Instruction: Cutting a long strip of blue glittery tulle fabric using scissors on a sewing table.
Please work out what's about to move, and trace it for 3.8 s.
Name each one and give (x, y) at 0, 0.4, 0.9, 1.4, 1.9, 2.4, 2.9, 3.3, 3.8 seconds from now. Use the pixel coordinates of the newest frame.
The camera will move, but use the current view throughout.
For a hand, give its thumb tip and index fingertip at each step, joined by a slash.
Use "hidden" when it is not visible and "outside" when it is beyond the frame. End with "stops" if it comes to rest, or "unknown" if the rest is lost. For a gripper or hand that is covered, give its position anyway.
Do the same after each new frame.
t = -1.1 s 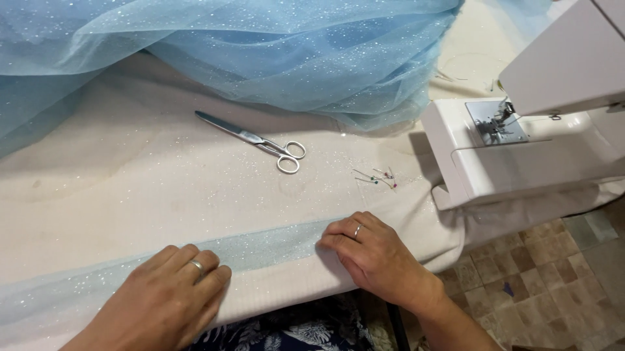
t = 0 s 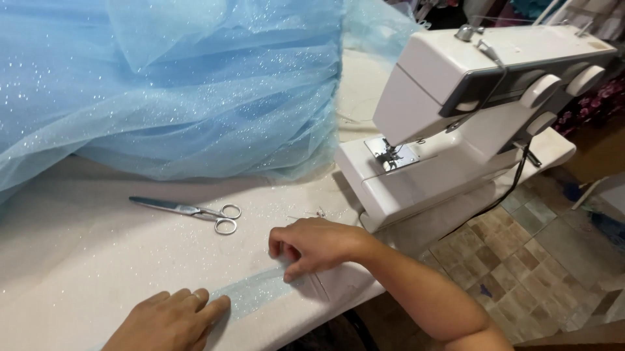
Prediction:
long strip of blue glittery tulle: (246, 293) (244, 295) (238, 298) (233, 299) (244, 309) (259, 291) (258, 285) (225, 276) (216, 282)
left hand: (214, 328)/(221, 308) (223, 341)/(219, 310) (209, 313)/(201, 309) (204, 321)/(196, 323) (267, 291)/(265, 243) (280, 281)/(274, 279) (280, 276)/(276, 277) (272, 257)/(269, 256) (269, 248)/(268, 245)
right hand: (286, 278)/(276, 254) (289, 281)/(288, 274) (282, 275)/(285, 270) (283, 270)/(285, 265) (282, 272)/(286, 267) (280, 272)/(286, 266) (282, 267)/(289, 265) (282, 271)/(288, 254) (283, 268)/(291, 268)

